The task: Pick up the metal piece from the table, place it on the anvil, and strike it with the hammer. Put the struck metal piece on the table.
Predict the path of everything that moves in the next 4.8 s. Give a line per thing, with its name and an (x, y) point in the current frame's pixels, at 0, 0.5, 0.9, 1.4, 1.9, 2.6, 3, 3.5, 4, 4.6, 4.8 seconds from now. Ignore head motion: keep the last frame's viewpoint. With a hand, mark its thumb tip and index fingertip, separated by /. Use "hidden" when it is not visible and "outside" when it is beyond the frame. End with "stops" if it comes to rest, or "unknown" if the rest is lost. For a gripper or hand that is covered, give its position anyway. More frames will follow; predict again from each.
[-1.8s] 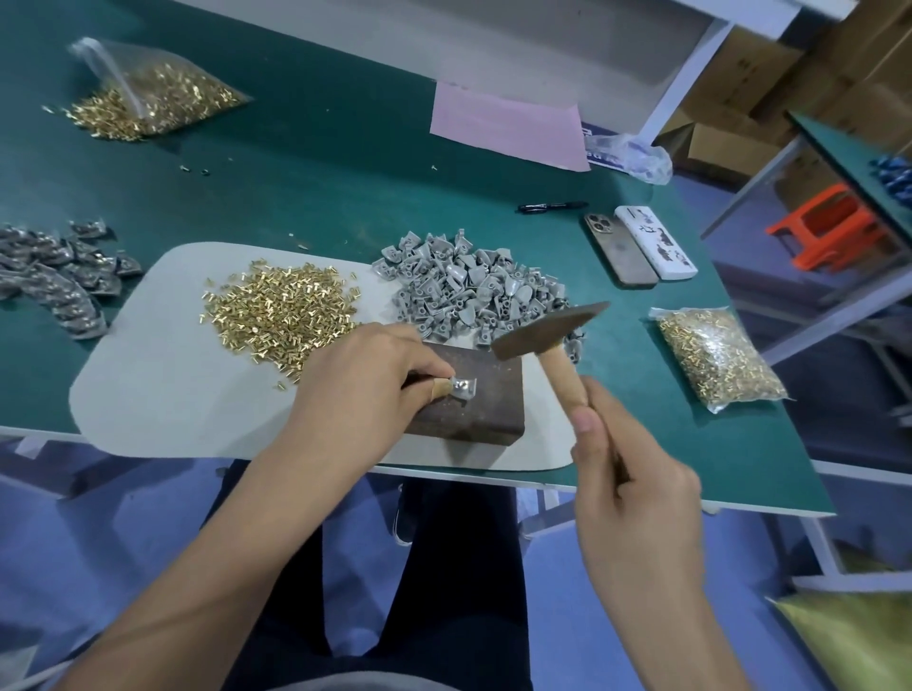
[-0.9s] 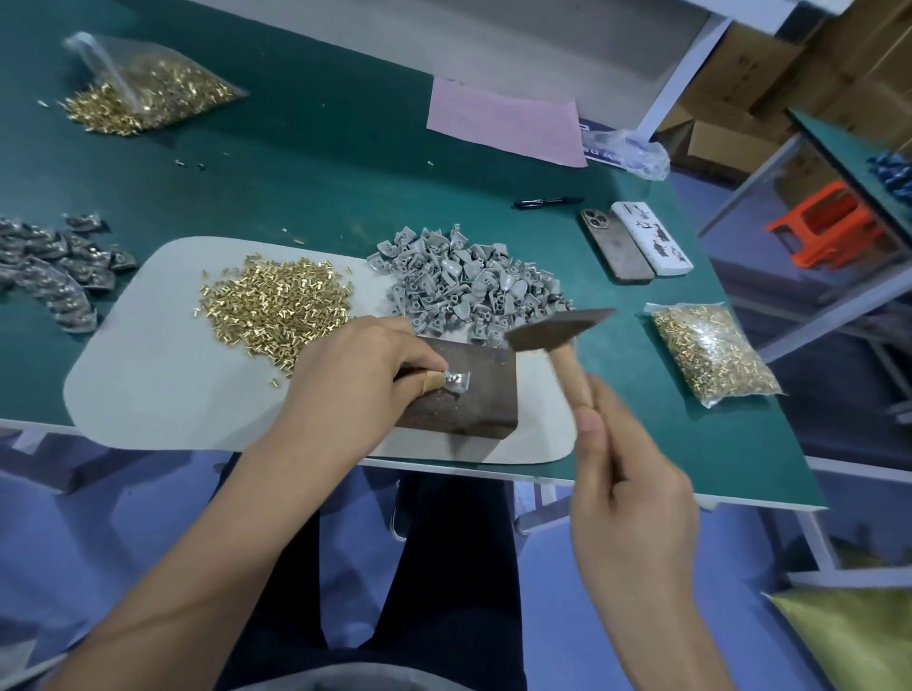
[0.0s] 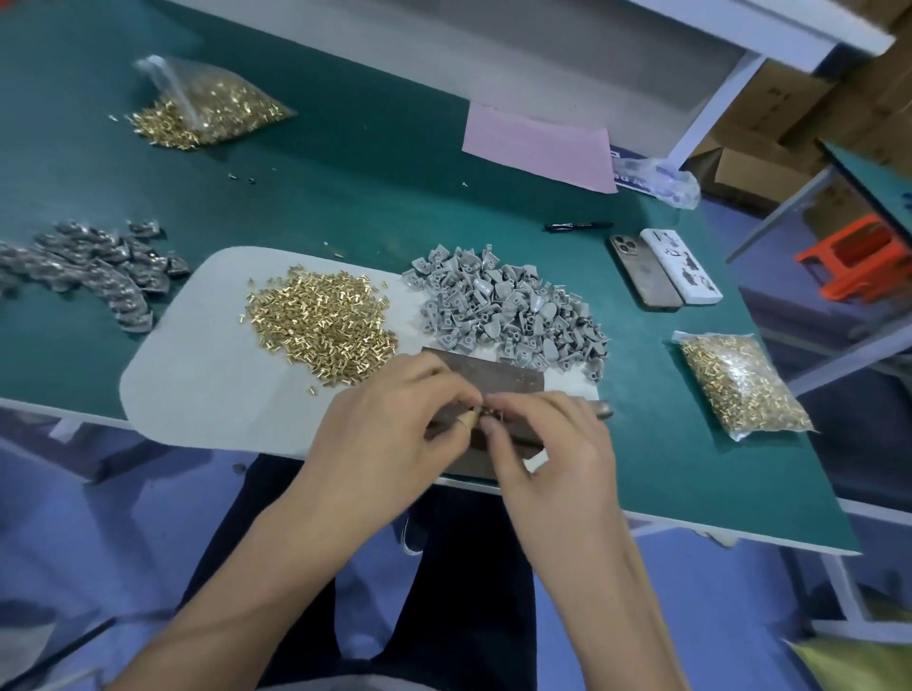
small grey metal piece: (486, 413) (340, 365) (191, 359) (135, 324) stops
small grey metal piece: hidden hidden hidden hidden hidden hidden hidden hidden hidden (509, 316) (483, 318)
left hand: (468, 417)/(476, 409) (329, 371)/(332, 362) (177, 364)/(176, 360) (115, 330)/(108, 340) (224, 376)/(244, 348) (323, 338)/(319, 338) (433, 341)/(436, 343) (477, 335)/(491, 324) (509, 331)/(500, 309) (500, 318)/(512, 312) (503, 321)/(533, 309)
right hand: (489, 422)/(486, 406) (347, 370)/(339, 361) (192, 353)/(185, 357) (142, 323)/(138, 314) (250, 303)/(247, 306) (371, 320)/(363, 321) (439, 355)/(430, 338) (572, 367)/(566, 379) (583, 374)/(581, 421) (570, 369)/(560, 384) (558, 380)/(559, 373)

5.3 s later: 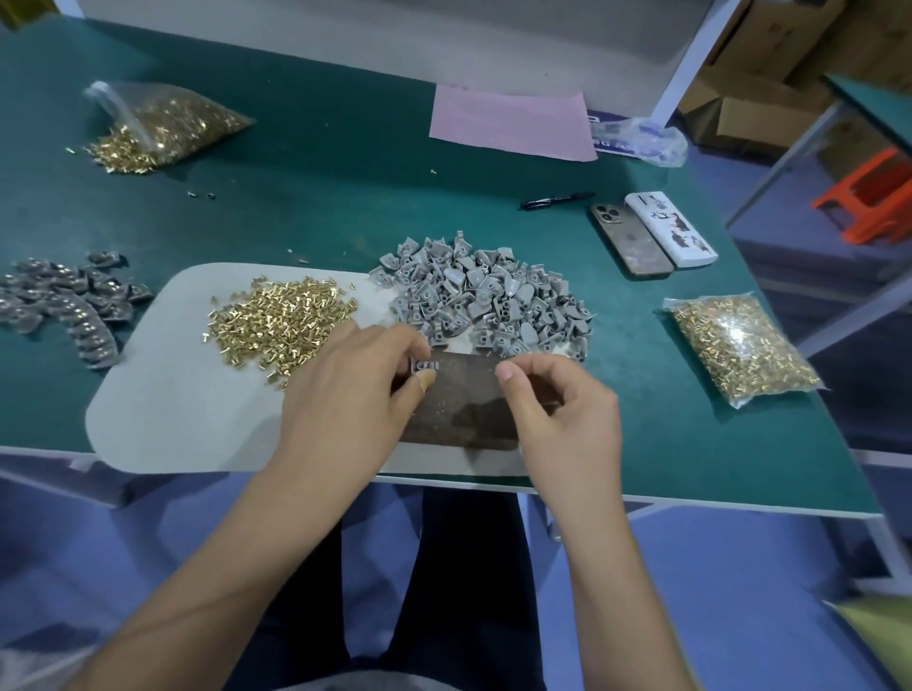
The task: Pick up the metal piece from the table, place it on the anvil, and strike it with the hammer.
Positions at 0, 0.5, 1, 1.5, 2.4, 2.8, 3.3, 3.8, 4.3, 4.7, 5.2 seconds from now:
hammer with wooden handle: (536, 413) (536, 413) (536, 413) (536, 413) (536, 413) (561, 399) (596, 380) (479, 372) (480, 371) (520, 331) (484, 374)
small grey metal piece: (423, 366) (413, 374) (431, 376) (429, 389) (423, 385) (432, 389) (455, 394) (449, 403) stops
left hand: (431, 374)/(423, 357) (395, 373)/(438, 346) (442, 384)/(423, 375) (426, 390)/(423, 381) (422, 387)/(416, 378) (423, 384)/(418, 381) (443, 387)/(445, 379) stops
right hand: (507, 366)/(503, 375) (494, 373)/(487, 377) (473, 375)/(468, 378) (439, 381)/(433, 383) (434, 380)/(434, 397) (502, 369)/(503, 359) (606, 392)/(586, 419) (501, 383)/(489, 361) (498, 384)/(487, 356) (532, 357)/(523, 329) (498, 389)/(488, 363)

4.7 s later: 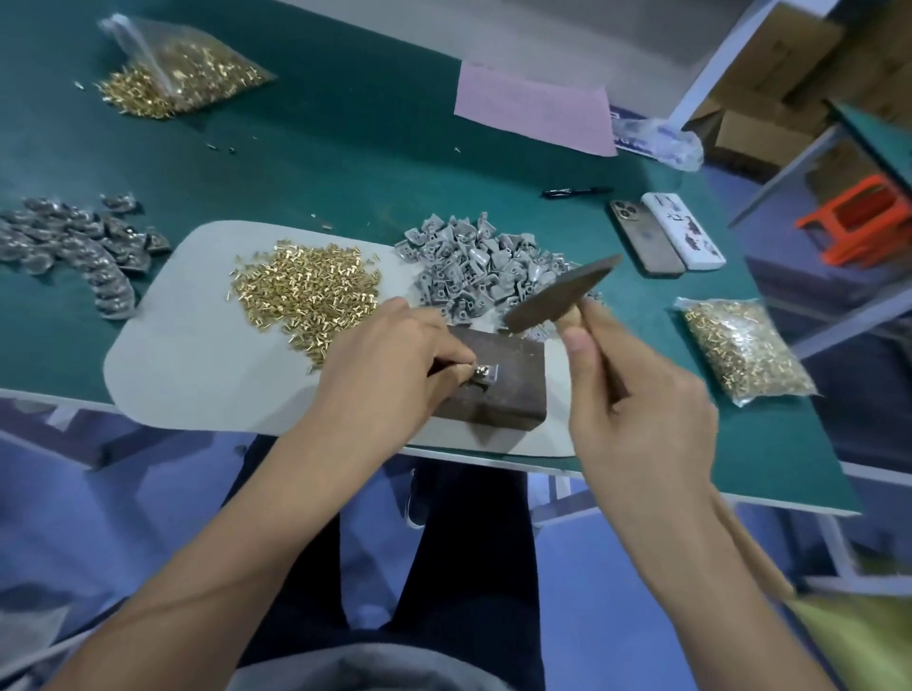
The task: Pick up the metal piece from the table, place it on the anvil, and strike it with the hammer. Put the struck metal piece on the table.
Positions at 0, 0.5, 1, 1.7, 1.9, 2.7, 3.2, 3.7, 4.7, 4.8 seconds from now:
hammer with wooden handle: (567, 312) (522, 352) (539, 337) (590, 351) (605, 392) (599, 404) stops
small grey metal piece: (484, 375) (478, 378) (484, 374) (483, 374) (483, 374) (303, 348) (117, 328) (101, 307) (108, 310) (108, 310)
left hand: (475, 362)/(478, 357) (478, 360)/(476, 353) (476, 362)/(474, 354) (474, 365)/(473, 361) (473, 364)/(475, 360) (297, 352)/(297, 335) (100, 335)/(99, 336) (62, 310)/(60, 321) (301, 361)/(303, 352) (302, 364)/(313, 348)
right hand: (578, 338)/(567, 310) (539, 367)/(526, 342) (562, 351)/(550, 324) (607, 380)/(601, 339) (623, 446)/(621, 387) (316, 346)/(308, 336) (129, 326)/(128, 318) (115, 302)/(138, 306) (329, 371)/(322, 353) (331, 378)/(321, 349)

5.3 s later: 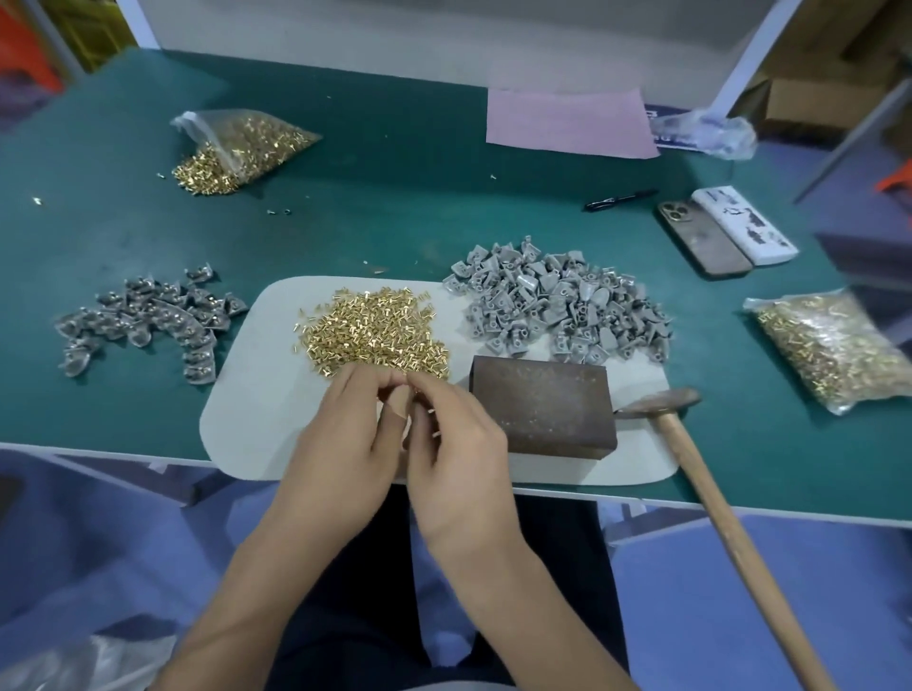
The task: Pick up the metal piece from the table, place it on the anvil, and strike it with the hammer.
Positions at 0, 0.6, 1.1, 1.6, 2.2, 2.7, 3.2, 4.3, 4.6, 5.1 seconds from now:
hammer with wooden handle: (671, 426) (671, 426) (671, 426) (671, 426) (671, 426) (671, 426) (671, 426) (715, 398) (673, 375) (605, 379)
small grey metal piece: hidden hidden (524, 330) (565, 379) (550, 415) (548, 414) (543, 411) (562, 416) stops
left hand: (401, 389)/(412, 390) (505, 317)/(514, 315) (523, 322)/(515, 315) (563, 369)/(559, 378) (541, 418)/(549, 385) (543, 413)/(548, 402) (539, 411)/(542, 403) (553, 410)/(550, 402) (554, 411)/(550, 397) (552, 412)/(545, 395)
right hand: (423, 403)/(409, 371) (563, 368)/(574, 367) (557, 367)/(567, 369) (612, 374)/(612, 382) (580, 406)/(577, 406) (557, 408)/(551, 419) (553, 405)/(556, 422) (732, 421)/(712, 452) (684, 395)/(660, 407) (626, 396)/(617, 367)

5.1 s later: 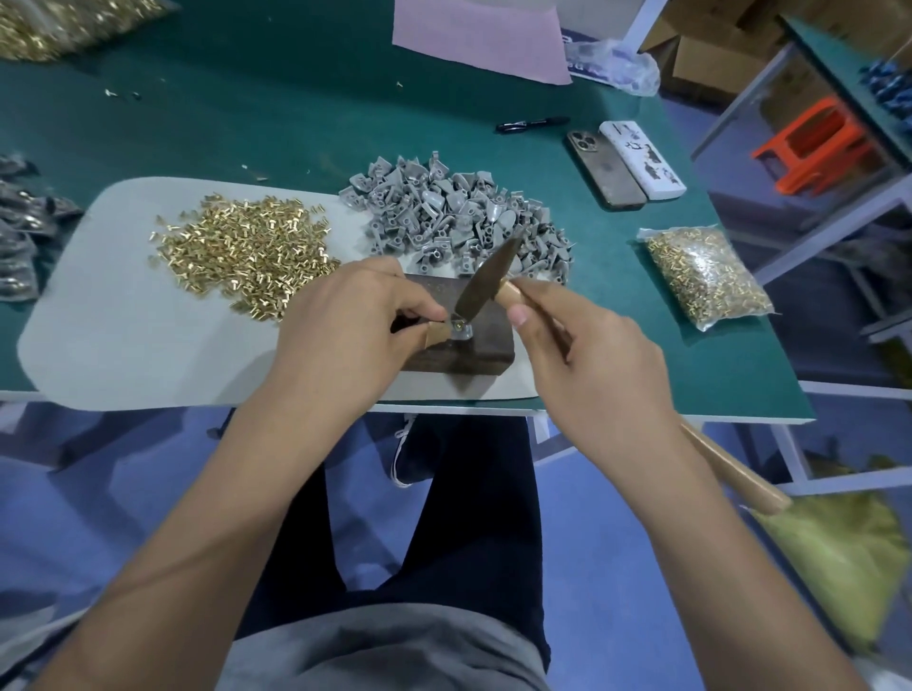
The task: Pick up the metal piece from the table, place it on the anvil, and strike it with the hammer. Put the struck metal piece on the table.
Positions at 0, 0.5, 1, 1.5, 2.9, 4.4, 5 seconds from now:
hammer with wooden handle: (503, 291) (505, 293) (548, 274) (546, 281) (549, 315) (550, 326) (550, 326)
small grey metal piece: (460, 329) (461, 330) (460, 330) (460, 329) (456, 325) (15, 285) (16, 292)
left hand: (451, 326)/(444, 309) (447, 325)/(445, 311) (443, 322)/(440, 321) (445, 321)/(440, 319) (440, 320)/(440, 318) outside (271, 309)/(274, 308)
right hand: (521, 303)/(514, 276) (522, 307)/(514, 281) (554, 305)/(551, 272) (567, 304)/(562, 270) (570, 364)/(563, 308) (46, 255)/(45, 262) (347, 240)/(336, 244)

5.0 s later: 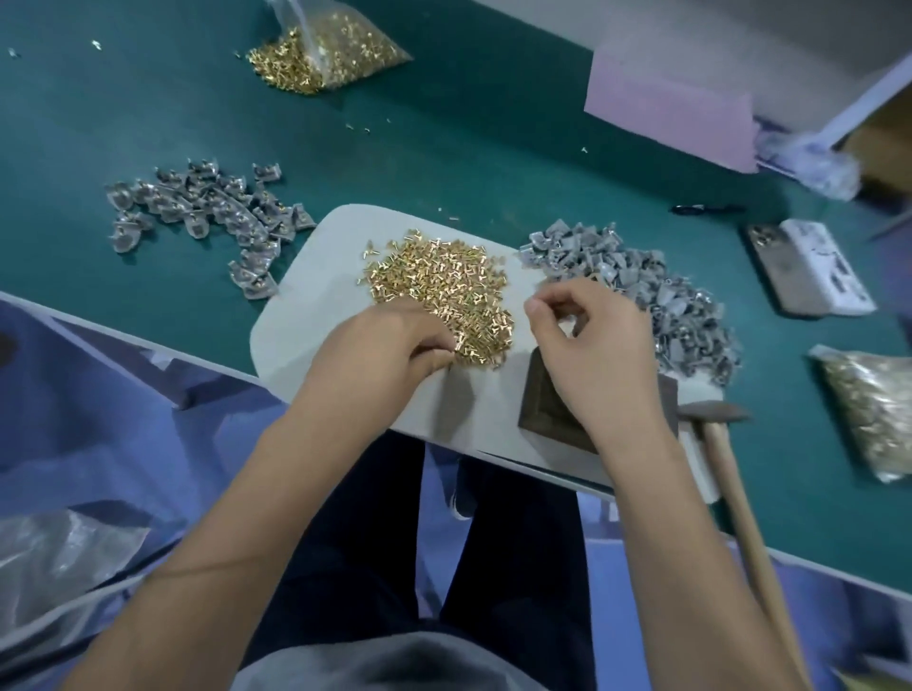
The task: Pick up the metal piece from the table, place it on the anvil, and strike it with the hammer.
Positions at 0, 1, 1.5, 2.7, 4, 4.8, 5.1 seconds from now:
small grey metal piece: hidden hidden hidden (630, 393) (612, 384) stops
left hand: (451, 351)/(453, 349) (655, 369)/(660, 380) (711, 401)/(736, 382) (616, 405)/(644, 353) (600, 395)/(609, 386) (605, 391)/(608, 379) (602, 391)/(615, 378)
right hand: (537, 304)/(530, 308) (664, 389)/(669, 371) (732, 417)/(732, 412) (687, 415)/(688, 412) (627, 381)/(618, 384) (633, 392)/(621, 400) (639, 384)/(612, 373)

